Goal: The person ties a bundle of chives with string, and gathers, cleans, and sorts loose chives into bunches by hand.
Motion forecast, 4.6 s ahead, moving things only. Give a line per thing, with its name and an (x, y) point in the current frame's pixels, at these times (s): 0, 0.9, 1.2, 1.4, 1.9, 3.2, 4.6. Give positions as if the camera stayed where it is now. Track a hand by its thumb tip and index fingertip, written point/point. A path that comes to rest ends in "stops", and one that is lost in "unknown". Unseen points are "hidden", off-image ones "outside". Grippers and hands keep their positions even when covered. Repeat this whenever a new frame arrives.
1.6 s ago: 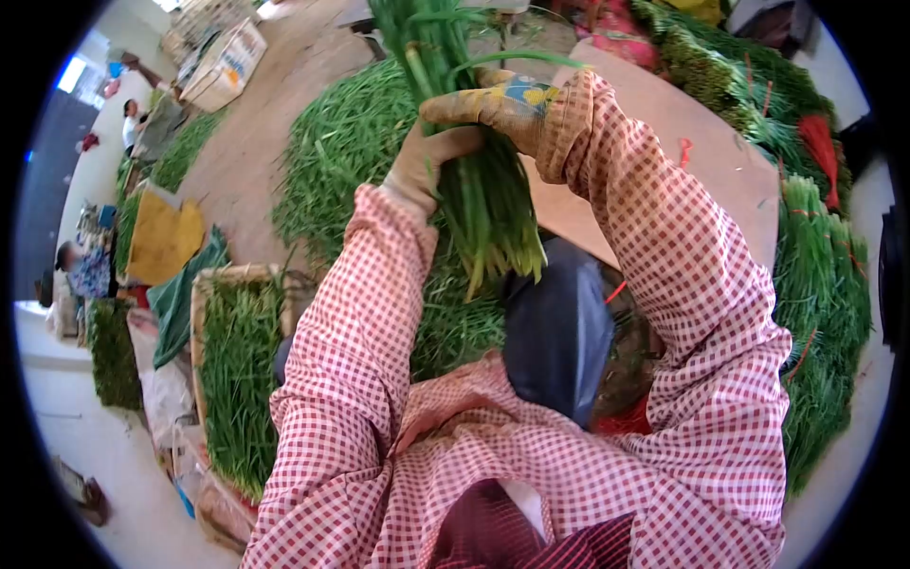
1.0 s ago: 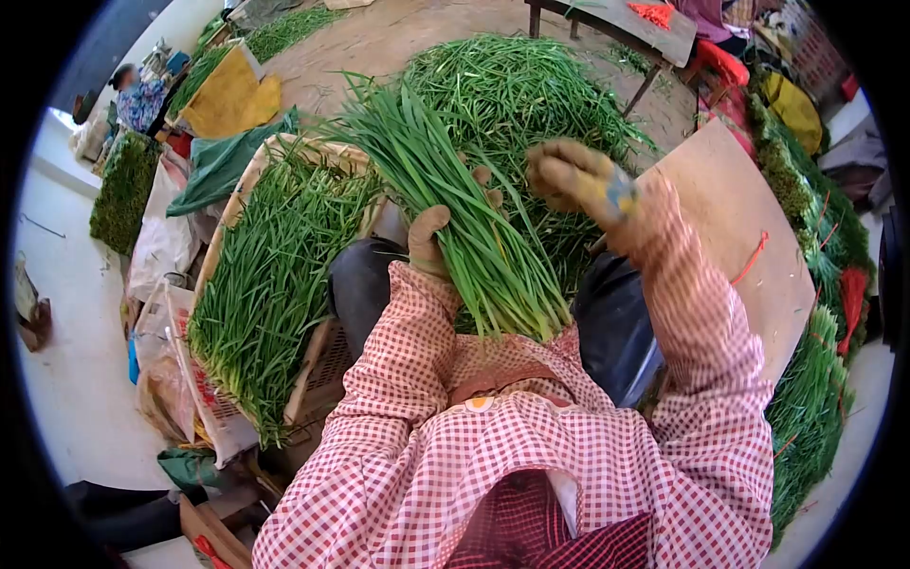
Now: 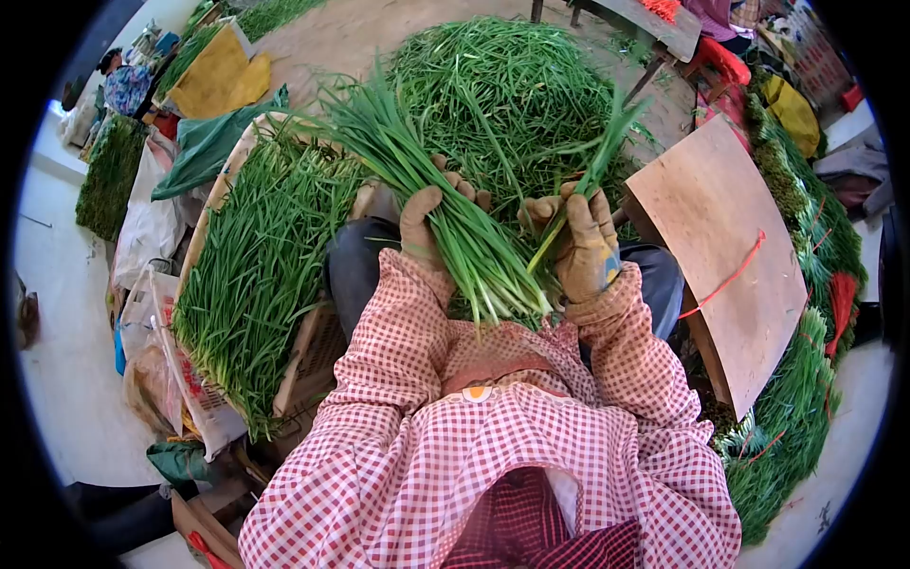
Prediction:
bunch of green chives: (434, 192) (393, 162) (400, 175) (407, 181) (400, 160) (348, 189) (356, 166)
left hand: (437, 186)/(443, 160) (374, 133)/(382, 119) (388, 151)/(399, 131) (397, 154)/(410, 139) (398, 141)/(416, 138) (299, 182)/(307, 150) (341, 145)/(358, 134)
right hand: (581, 198)/(566, 189) (511, 224)/(514, 176) (513, 257)/(489, 218) (502, 253)/(504, 241) (505, 236)/(514, 220) (534, 300)/(549, 291) (500, 219)/(499, 198)

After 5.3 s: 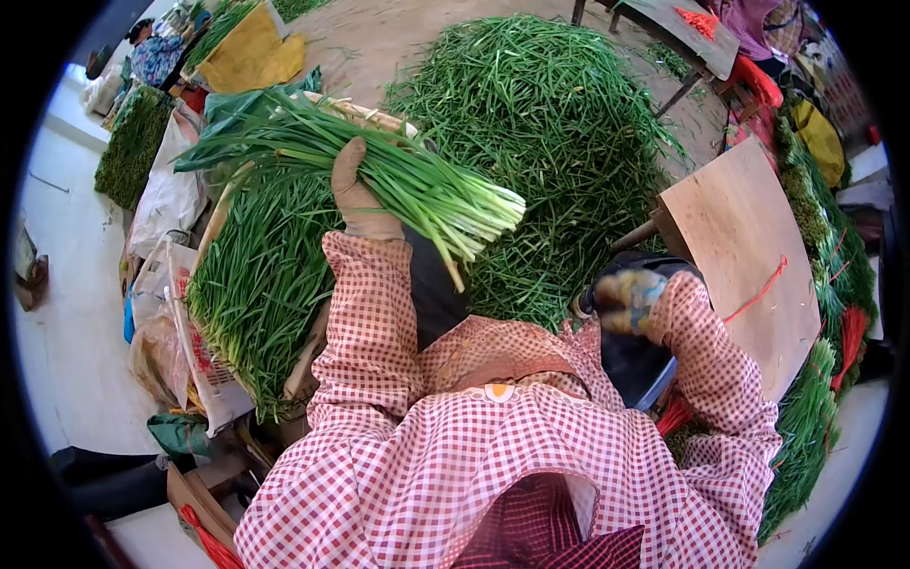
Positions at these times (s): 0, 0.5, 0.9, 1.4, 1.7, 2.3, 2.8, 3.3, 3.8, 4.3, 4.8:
bunch of green chives: (373, 164) (418, 146) (482, 130) (547, 156) (523, 189) (536, 184) (537, 149) (559, 129) (531, 128) (470, 278) (478, 279)
left hand: (360, 143)/(369, 127) (438, 136)/(449, 130) (528, 162)/(533, 154) (523, 234)/(521, 207) (560, 290)/(556, 272) (548, 284)/(542, 259) (524, 226)/(529, 222) (531, 243)/(524, 220) (415, 176)/(407, 152) (354, 318)/(388, 280) (355, 305)/(400, 277)
right hand: (603, 322)/(605, 303) (520, 229)/(504, 223) (542, 249)/(522, 236) (530, 270)/(528, 267) (524, 280)/(507, 270) (543, 280)/(558, 259) (540, 264)/(539, 268) (536, 223)/(544, 217) (581, 326)/(585, 300) (646, 197)/(638, 194) (569, 194)/(558, 186)

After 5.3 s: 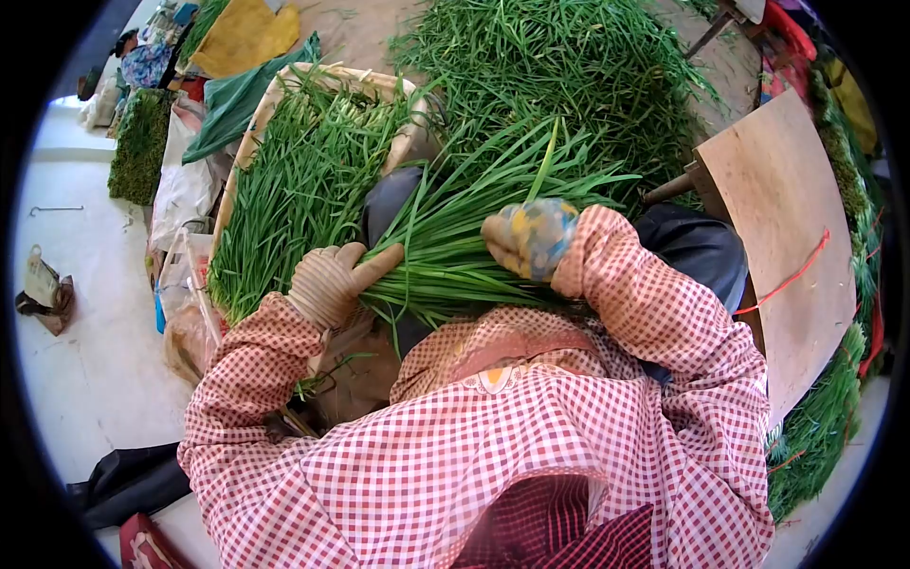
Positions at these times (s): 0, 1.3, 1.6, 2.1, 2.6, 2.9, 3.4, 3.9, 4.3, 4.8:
bunch of green chives: (469, 242) (553, 111) (562, 104) (668, 70) (630, 113) (644, 111) (743, 79) (813, 114) (840, 149) (772, 154)
left hand: (369, 291)/(400, 249) (584, 173)/(590, 174) (585, 245)/(553, 201) (682, 235)/(631, 168) (555, 120)/(566, 118) (566, 138)/(583, 140) (594, 210)/(588, 162) (558, 268)/(558, 246) (720, 246)/(729, 180) (670, 218)/(673, 177)
right hand: (495, 248)/(507, 255) (558, 163)/(578, 149) (546, 179)/(558, 157) (657, 158)/(652, 134) (655, 178)/(634, 164) (632, 176)/(621, 160) (720, 119)/(707, 106) (804, 148)/(799, 132) (831, 185)/(831, 167) (813, 265)/(832, 236)

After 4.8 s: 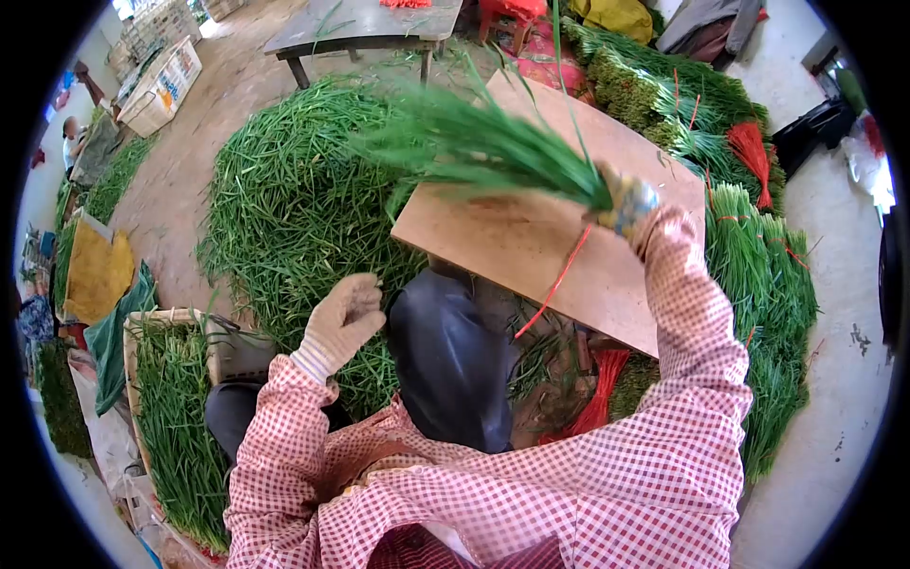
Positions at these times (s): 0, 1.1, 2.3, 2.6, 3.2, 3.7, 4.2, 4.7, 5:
bunch of green chives: (505, 149) (481, 153) stops
left hand: (381, 320)/(372, 280) (260, 495)/(249, 487) (220, 451)/(192, 447) (218, 452)/(191, 447) (251, 507)/(237, 504) (233, 559)/(225, 560) (244, 543)/(240, 547) stops
right hand: (588, 216)/(594, 168) (228, 380)/(217, 354) (210, 332)/(204, 317) (274, 275)/(281, 266) (187, 409)/(178, 395) (201, 522)/(175, 520) (225, 535)/(190, 532) (223, 534)/(203, 529) (222, 532)/(206, 534)

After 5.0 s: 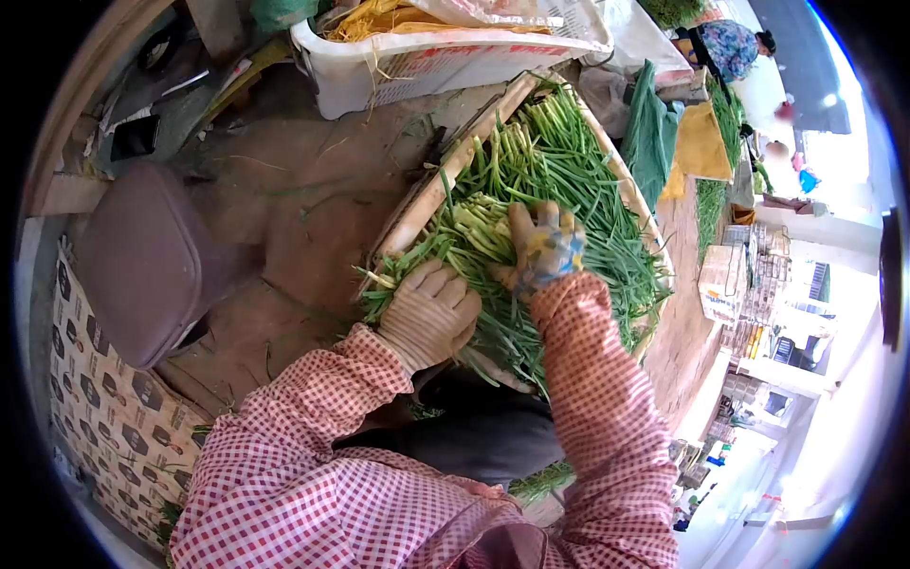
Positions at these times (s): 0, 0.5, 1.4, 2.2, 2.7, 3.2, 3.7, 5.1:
bunch of green chives: (512, 245) (508, 261) (511, 252) (649, 380) (667, 376) (642, 510) (640, 567) outside
left hand: (468, 318)/(467, 306) (466, 319)/(466, 304) (468, 322)/(473, 302) (642, 370)/(650, 358) (577, 283)/(591, 236) (562, 272)/(581, 228) (612, 562)/(595, 552) outside
right hand: (502, 269)/(520, 208) (487, 281)/(524, 200) (491, 268)/(499, 203) (632, 409)/(692, 368) (704, 385)/(719, 374) (686, 546)/(695, 540) outside/(661, 564) outside

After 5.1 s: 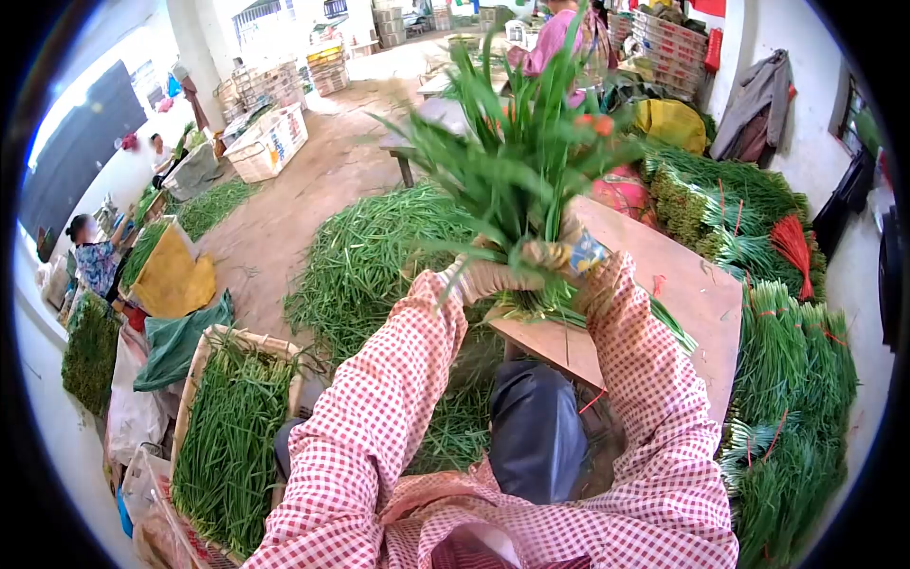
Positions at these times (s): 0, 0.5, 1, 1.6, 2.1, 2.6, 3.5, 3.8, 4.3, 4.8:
bunch of green chives: (526, 192) (427, 233) (363, 273) (335, 414) (345, 454) (366, 476) (368, 474) (373, 472) stops
left hand: (531, 281)/(544, 248) (390, 265)/(422, 255) (256, 392)/(260, 373) (329, 399)/(353, 388) (346, 520)/(361, 480) (392, 536)/(390, 494) (376, 525)/(366, 484) (383, 526)/(366, 483) (377, 525)/(367, 484) (384, 526)/(359, 487)
right hand: (532, 236)/(523, 189) (422, 295)/(417, 267) (325, 352)/(327, 317) (344, 453)/(320, 441) (425, 363)/(362, 360) (440, 284)/(440, 289) (436, 349)/(431, 354) (386, 436)/(385, 402) (411, 426)/(408, 417) (404, 391)/(407, 363)

